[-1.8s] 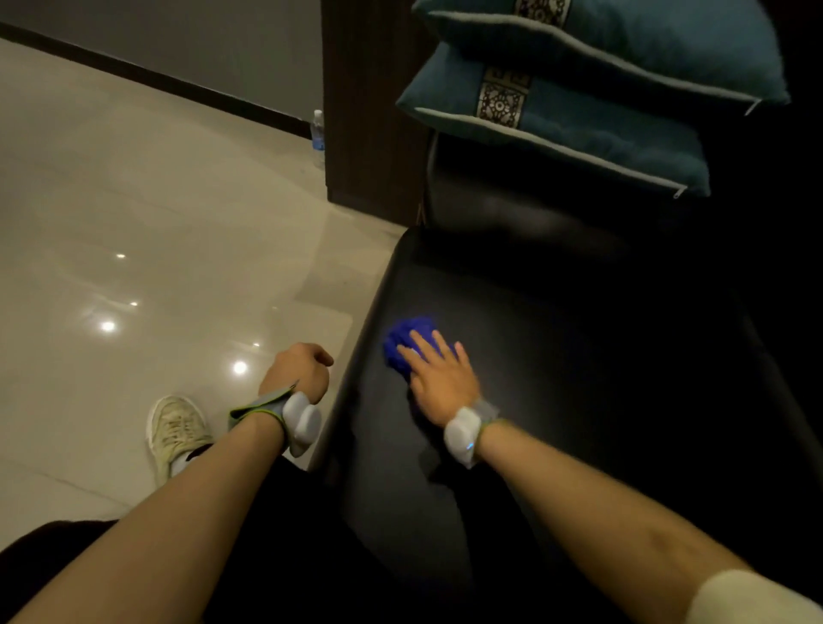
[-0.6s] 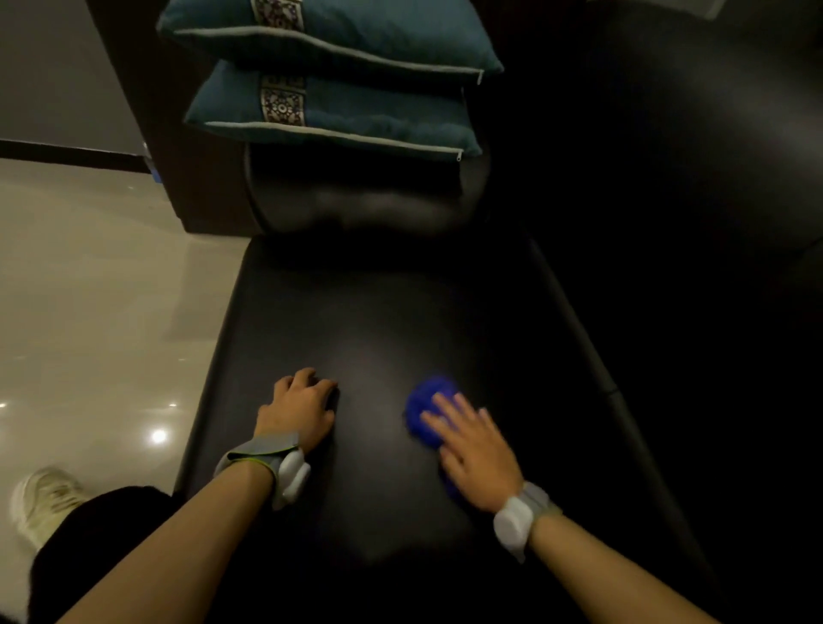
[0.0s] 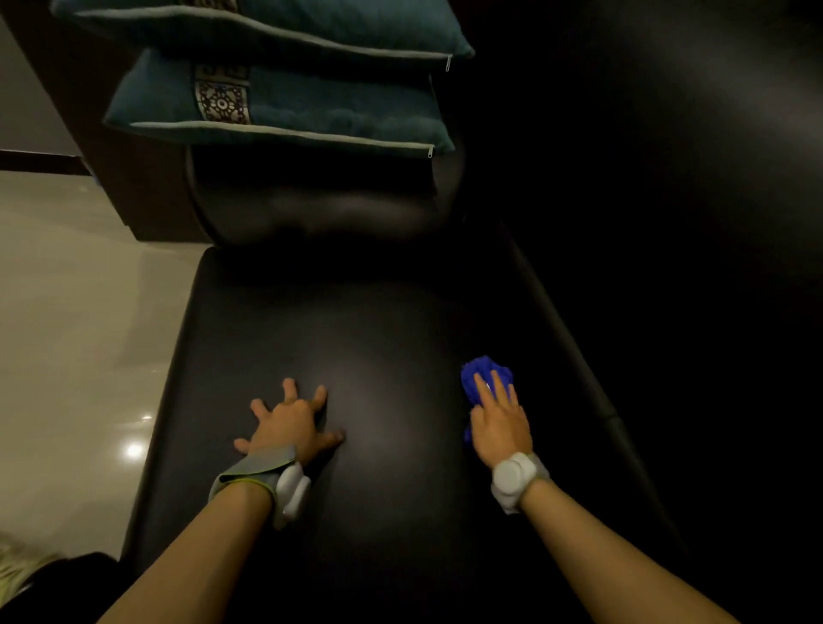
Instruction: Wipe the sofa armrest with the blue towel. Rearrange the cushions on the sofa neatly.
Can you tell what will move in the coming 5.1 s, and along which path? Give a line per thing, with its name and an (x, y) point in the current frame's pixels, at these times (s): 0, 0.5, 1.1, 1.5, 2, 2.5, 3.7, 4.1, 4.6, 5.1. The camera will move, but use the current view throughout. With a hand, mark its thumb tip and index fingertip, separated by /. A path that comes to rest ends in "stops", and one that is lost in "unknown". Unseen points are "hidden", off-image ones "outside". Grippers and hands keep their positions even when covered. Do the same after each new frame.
blue towel: (486, 383) (411, 362) (288, 460) (319, 433) stops
teal cushion with patterned stripe: (283, 28) (283, 28) (283, 28) (283, 28) (283, 28) (283, 28) (292, 23) (292, 41) outside outside
left hand: (341, 432)/(325, 385) (312, 438)/(307, 397) (155, 439)/(168, 409) outside/(12, 272) outside outside outside outside outside outside
right hand: (478, 408)/(479, 374) (406, 395)/(398, 357) (251, 443)/(246, 404) (141, 321)/(144, 266) (42, 33)/outside outside outside outside outside outside

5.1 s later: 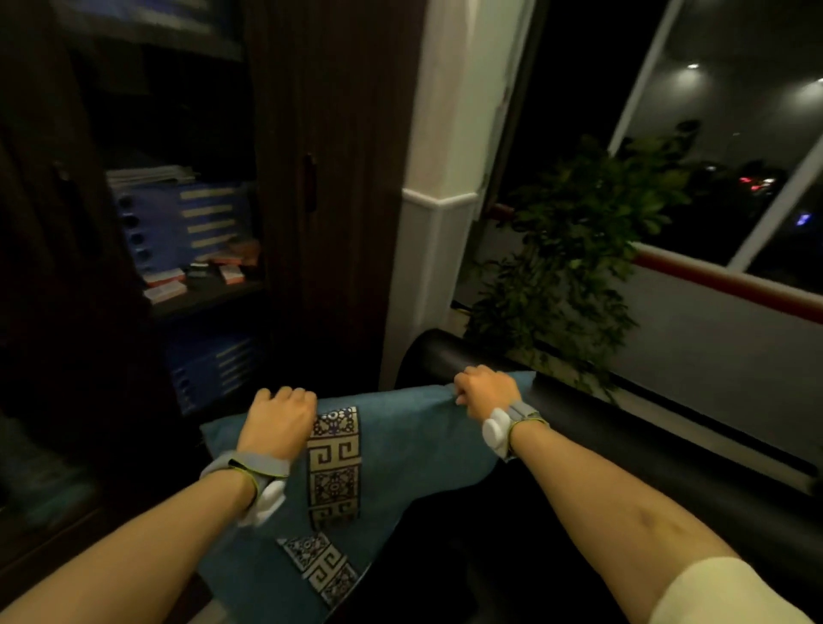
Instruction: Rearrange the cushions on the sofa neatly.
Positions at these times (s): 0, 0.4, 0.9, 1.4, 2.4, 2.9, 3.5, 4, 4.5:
teal cushion with patterned stripe: (375, 457) (512, 534) outside outside outside outside outside outside outside
left hand: (302, 410)/(307, 401) (464, 457)/(460, 454) outside outside outside outside outside outside outside
right hand: (460, 396)/(459, 391) (666, 503)/(660, 490) outside outside outside outside outside outside (683, 566)/(669, 561)

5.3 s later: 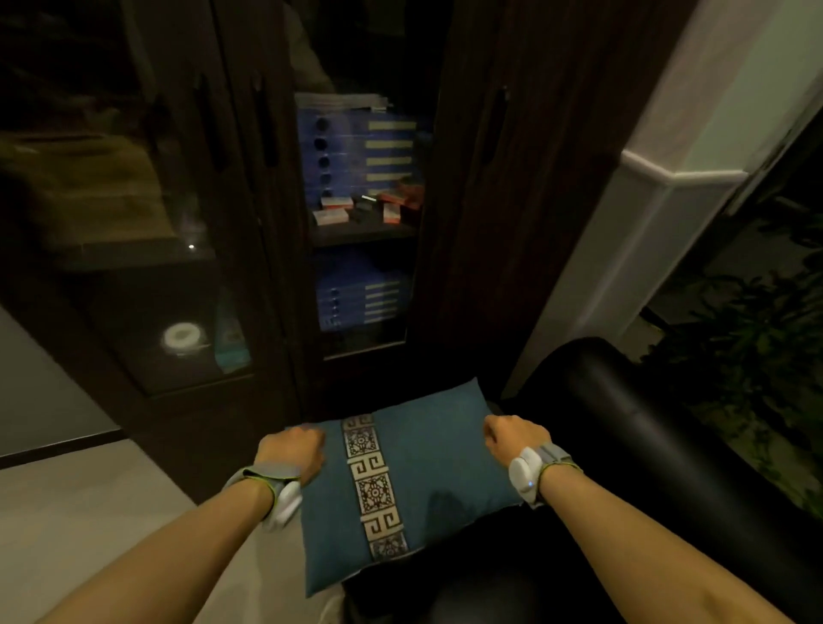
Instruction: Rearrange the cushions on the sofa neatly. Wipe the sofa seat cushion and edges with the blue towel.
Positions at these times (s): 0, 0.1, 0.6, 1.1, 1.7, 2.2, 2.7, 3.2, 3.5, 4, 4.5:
teal cushion with patterned stripe: (405, 479) (405, 479) (398, 469) (397, 490) (460, 527) outside outside outside outside outside outside
left hand: (323, 446)/(322, 442) (327, 427)/(328, 424) (351, 404)/(351, 405) (360, 434)/(357, 429) (445, 456)/(443, 446) (638, 563)/(638, 556) outside outside outside outside outside
right hand: (485, 431)/(489, 437) (475, 419)/(474, 419) (436, 394)/(430, 381) (439, 401)/(436, 394) (562, 501)/(557, 496) outside outside outside outside outside outside

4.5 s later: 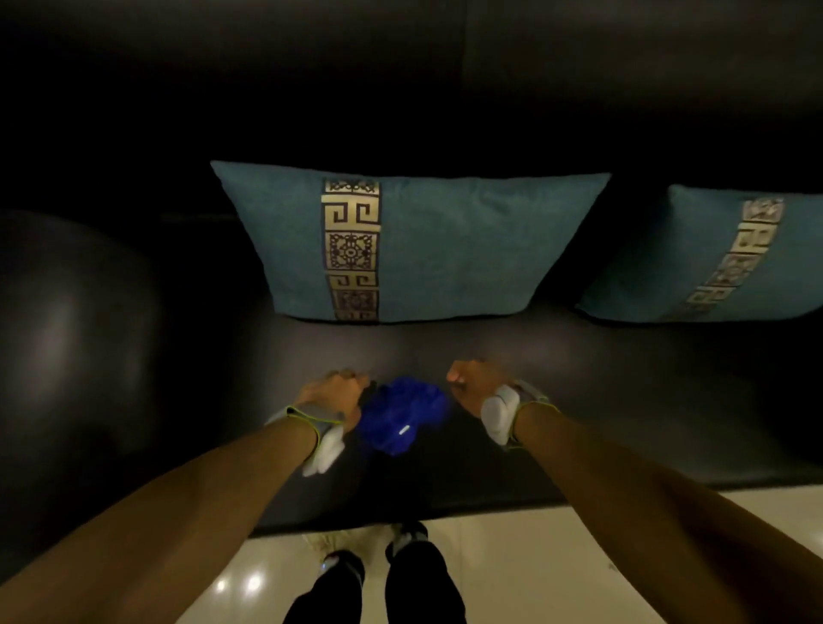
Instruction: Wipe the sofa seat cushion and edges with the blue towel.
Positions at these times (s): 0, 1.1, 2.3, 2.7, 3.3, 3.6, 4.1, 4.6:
blue towel: (401, 413) (398, 336) hidden hidden hidden hidden hidden hidden
left hand: (356, 404)/(368, 381) (331, 345)/(339, 330) unknown
right hand: (453, 383)/(451, 384) (454, 339)/(445, 334) unknown

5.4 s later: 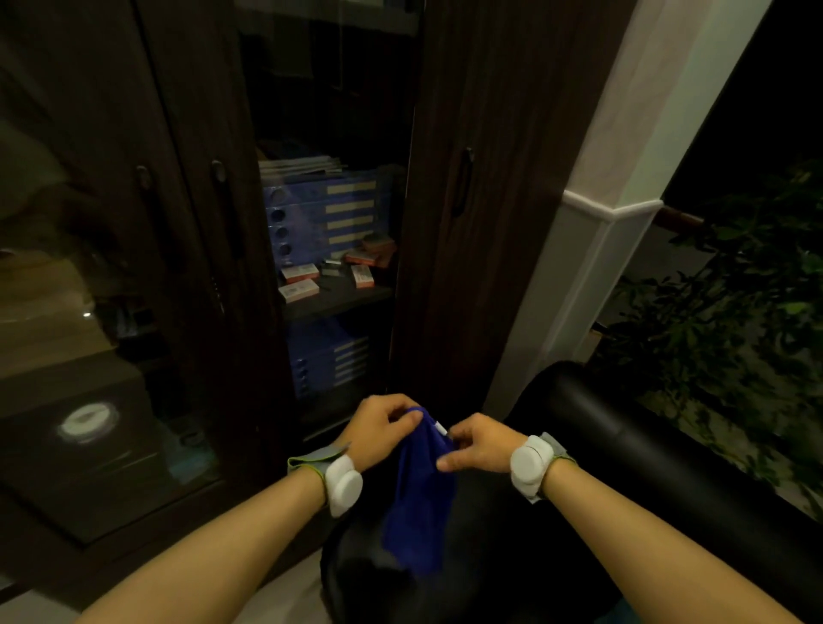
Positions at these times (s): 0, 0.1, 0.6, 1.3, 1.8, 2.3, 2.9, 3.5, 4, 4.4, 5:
blue towel: (420, 491) (414, 479) (422, 463) (461, 439) (430, 505) (419, 545) (422, 518) (446, 499) (470, 499) (453, 523) (480, 471)
left hand: (417, 415)/(426, 416) (417, 410)/(426, 412) (384, 418)/(397, 413) (434, 412)/(439, 411) (397, 520)/(401, 519) (394, 503)/(395, 486) (355, 526)/(364, 511) (388, 555)/(370, 533) (394, 558)/(369, 538) (393, 551)/(374, 539) (395, 556)/(378, 537)
right hand: (436, 458)/(445, 456) (447, 473)/(451, 466) (459, 443)/(454, 442) (498, 438)/(499, 436) (450, 555)/(446, 554) (461, 539)/(460, 523) (401, 514)/(397, 491) (420, 501)/(416, 477) (447, 502)/(441, 479) (436, 536)/(420, 515) (460, 472)/(454, 454)

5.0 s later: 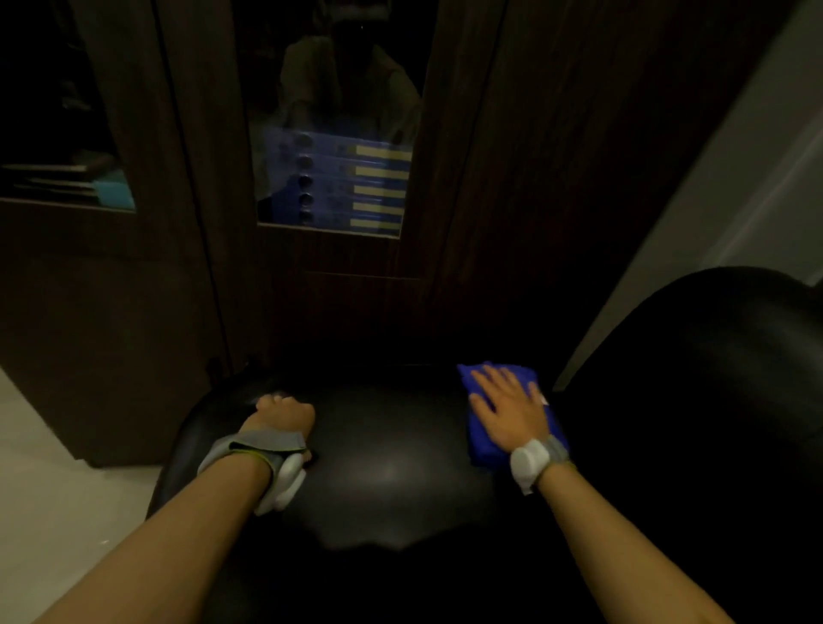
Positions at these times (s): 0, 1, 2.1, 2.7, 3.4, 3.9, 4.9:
blue towel: (509, 412) (258, 445) (345, 479) (523, 462) (513, 506) (501, 555) (249, 486)
left hand: (307, 447)/(301, 410) (169, 402)/(180, 412) (202, 491)/(218, 428) (347, 482)/(347, 411) (345, 481)/(346, 409) (342, 465)/(343, 411) (18, 578)/(58, 513)
right hand: (474, 396)/(477, 370) (190, 465)/(184, 425) (302, 497)/(293, 446) (488, 449)/(493, 413) (477, 487)/(491, 448) (462, 538)/(481, 491) (184, 493)/(198, 443)

